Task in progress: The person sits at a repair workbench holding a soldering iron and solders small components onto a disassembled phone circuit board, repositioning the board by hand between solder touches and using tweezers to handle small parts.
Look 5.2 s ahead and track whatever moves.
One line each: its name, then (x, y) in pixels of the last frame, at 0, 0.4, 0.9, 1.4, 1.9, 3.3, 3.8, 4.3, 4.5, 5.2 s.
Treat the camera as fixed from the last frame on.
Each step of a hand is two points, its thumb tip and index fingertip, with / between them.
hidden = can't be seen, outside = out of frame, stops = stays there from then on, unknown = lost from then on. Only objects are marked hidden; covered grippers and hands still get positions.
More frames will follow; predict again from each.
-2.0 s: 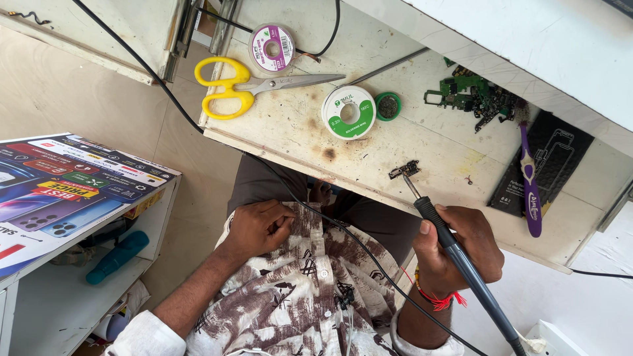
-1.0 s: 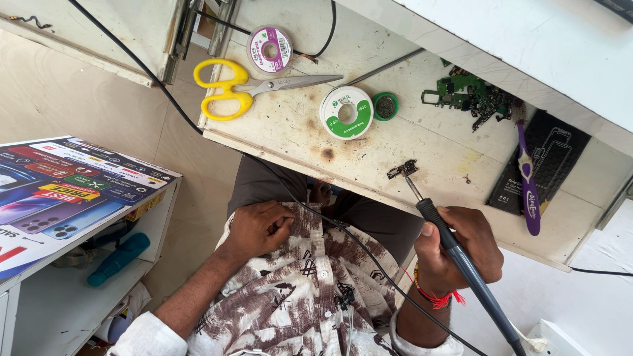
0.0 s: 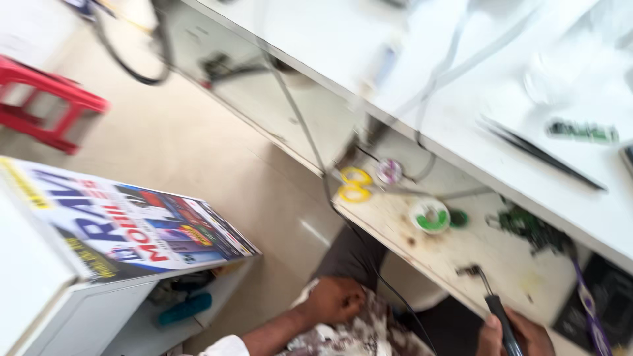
dark blue soldering iron: (504, 328) (504, 314) (494, 330) outside outside outside outside outside outside outside
left hand: (368, 301)/(369, 300) (366, 301)/(366, 297) (370, 293)/(370, 289) (366, 287)/(367, 280) (362, 288)/(365, 283) (360, 289)/(363, 285) (362, 289)/(363, 286) (363, 288)/(363, 285) (363, 289)/(363, 286) (440, 299)/(445, 290)
right hand: (490, 302)/(501, 300) (484, 288)/(495, 280) (480, 299)/(499, 294) outside (459, 341)/(478, 343) outside outside/(465, 355) outside outside outside

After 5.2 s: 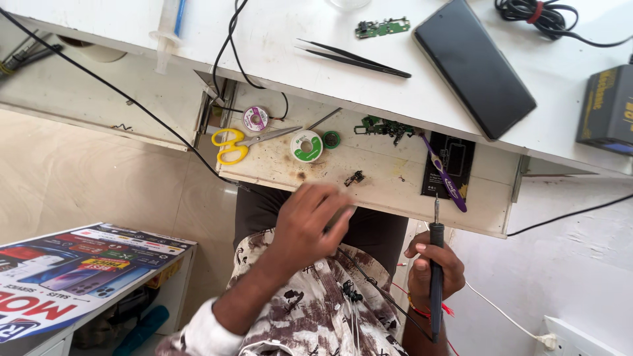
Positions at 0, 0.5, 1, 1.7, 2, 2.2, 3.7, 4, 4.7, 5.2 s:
dark blue soldering iron: (436, 269) (438, 275) (434, 272) (440, 245) (438, 245) (432, 261) (426, 275) (426, 274) (419, 244) (406, 241)
small black phone circuit board: (354, 178) hidden hidden (389, 180) (387, 177) hidden (355, 190) (356, 191) (383, 273) (410, 301)
left hand: (342, 212)/(342, 204) (355, 178)/(344, 166) (350, 180)/(343, 170) (394, 184)/(392, 170) (390, 184)/(387, 166) (377, 186)/(375, 164) (348, 194)/(345, 184) (348, 195)/(346, 186) (372, 280)/(366, 267) (388, 312)/(379, 297)
right hand: (421, 263)/(424, 244) (424, 262)/(426, 249) (419, 258)/(421, 247) (428, 232)/(428, 226) (426, 233)/(426, 226) (419, 244)/(421, 236) (423, 270)/(432, 249) (422, 270)/(430, 248) (405, 230)/(419, 218) (392, 224)/(405, 215)

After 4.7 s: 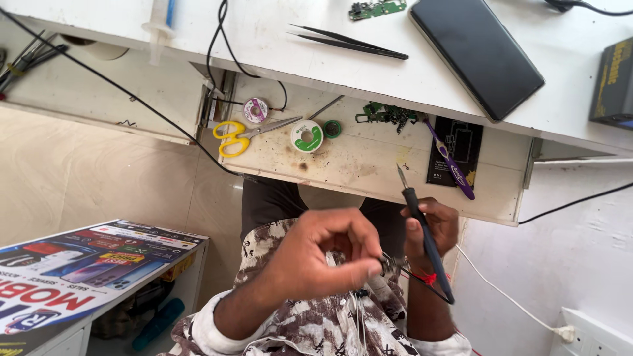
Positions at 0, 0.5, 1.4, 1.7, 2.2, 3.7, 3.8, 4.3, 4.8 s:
dark blue soldering iron: (425, 233) (413, 231) (410, 230) (410, 230) (415, 229) (425, 233) (425, 233) (425, 233) (450, 225)
small black phone circuit board: (384, 261) (411, 290) (407, 284) (402, 279) (356, 188) (349, 171) stops
left hand: (373, 268)/(367, 256) (389, 301)/(381, 286) (390, 296)/(382, 283) (385, 291)/(376, 279) (352, 197)/(347, 192) (330, 181)/(326, 174) (334, 180)/(332, 170) (337, 177)/(334, 170) (345, 181)/(341, 167)
right hand: (411, 220)/(425, 208) (398, 214)/(411, 204) (396, 211)/(410, 205) (397, 211)/(411, 204) (402, 207)/(418, 201) (406, 211)/(416, 203) (406, 211)/(416, 204) (407, 213)/(416, 205) (437, 214)/(433, 207)

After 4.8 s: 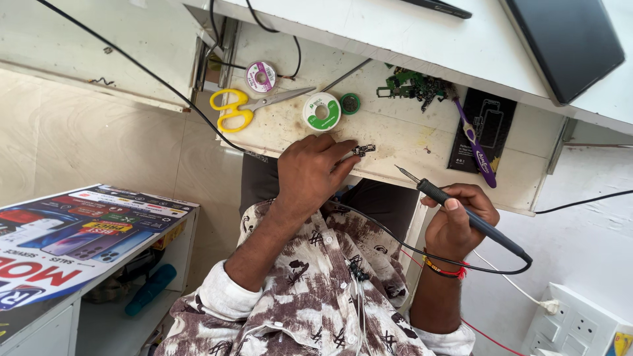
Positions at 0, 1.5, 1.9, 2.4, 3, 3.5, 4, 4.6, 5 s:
dark blue soldering iron: (465, 213) (416, 223) (419, 226) (423, 226) (422, 226) (421, 225) (421, 226) (442, 234) (440, 231)
small black phone circuit board: (364, 149) (366, 151) (368, 153) (368, 152) (369, 151) (369, 151) (370, 151) (365, 148) (329, 174)
left hand: (357, 160)/(353, 145) (357, 162)/(355, 148) (358, 165)/(356, 149) (359, 164)/(357, 150) (361, 165)/(358, 152) (361, 164)/(357, 152) (362, 163)/(357, 154) (360, 160)/(353, 147) (322, 183)/(313, 166)
right hand: (453, 201)/(447, 192) (399, 199)/(415, 197) (398, 204)/(416, 199) (400, 200)/(417, 194) (400, 200)/(418, 196) (400, 200)/(418, 194) (402, 200)/(419, 194) (425, 211)/(441, 206) (424, 211)/(439, 204)

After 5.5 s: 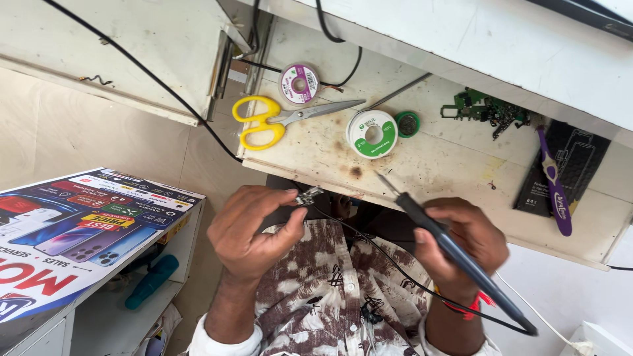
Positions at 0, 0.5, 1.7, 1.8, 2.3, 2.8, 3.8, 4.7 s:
dark blue soldering iron: (453, 249) (453, 249) (458, 246) (457, 247) (504, 231) (493, 254) (475, 266) (471, 265)
small black phone circuit board: (309, 196) (317, 189) (320, 189) (320, 190) (350, 198) (416, 186) (412, 175) (413, 175)
left hand: (302, 205)/(286, 193) (310, 201)/(297, 188) (315, 202)/(302, 187) (315, 203)/(302, 187) (344, 212)/(334, 196) (403, 201)/(400, 183) (403, 192)/(397, 178) (407, 194)/(398, 181)
right hand: (425, 225)/(442, 211) (418, 219)/(434, 207) (420, 216)/(436, 205) (420, 217)/(437, 206) (496, 230)/(477, 218) (502, 255)/(478, 245) (452, 234)/(467, 226) (447, 231)/(465, 224)

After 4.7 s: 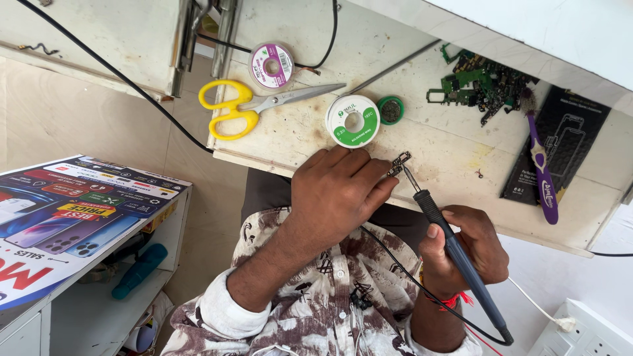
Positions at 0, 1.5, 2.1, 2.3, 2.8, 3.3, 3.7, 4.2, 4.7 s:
dark blue soldering iron: (456, 253) (458, 252) (466, 253) (467, 253) (440, 234) (444, 232) (444, 231) (442, 231) (471, 244)
small black phone circuit board: (399, 163) (399, 163) (397, 167) (368, 185) (344, 169) stops
left hand: (393, 183)/(383, 170) (393, 183)/(383, 170) (387, 187)/(380, 174) (358, 198)/(349, 185) (334, 184)/(328, 165) stops
right hand: (433, 219)/(451, 212) (437, 219)/(453, 212) (450, 221)/(460, 216) (445, 216)/(458, 210) (413, 197)/(430, 190) (419, 198)/(436, 190) (418, 197)/(434, 188) (415, 195)/(433, 188) (454, 228)/(457, 211)

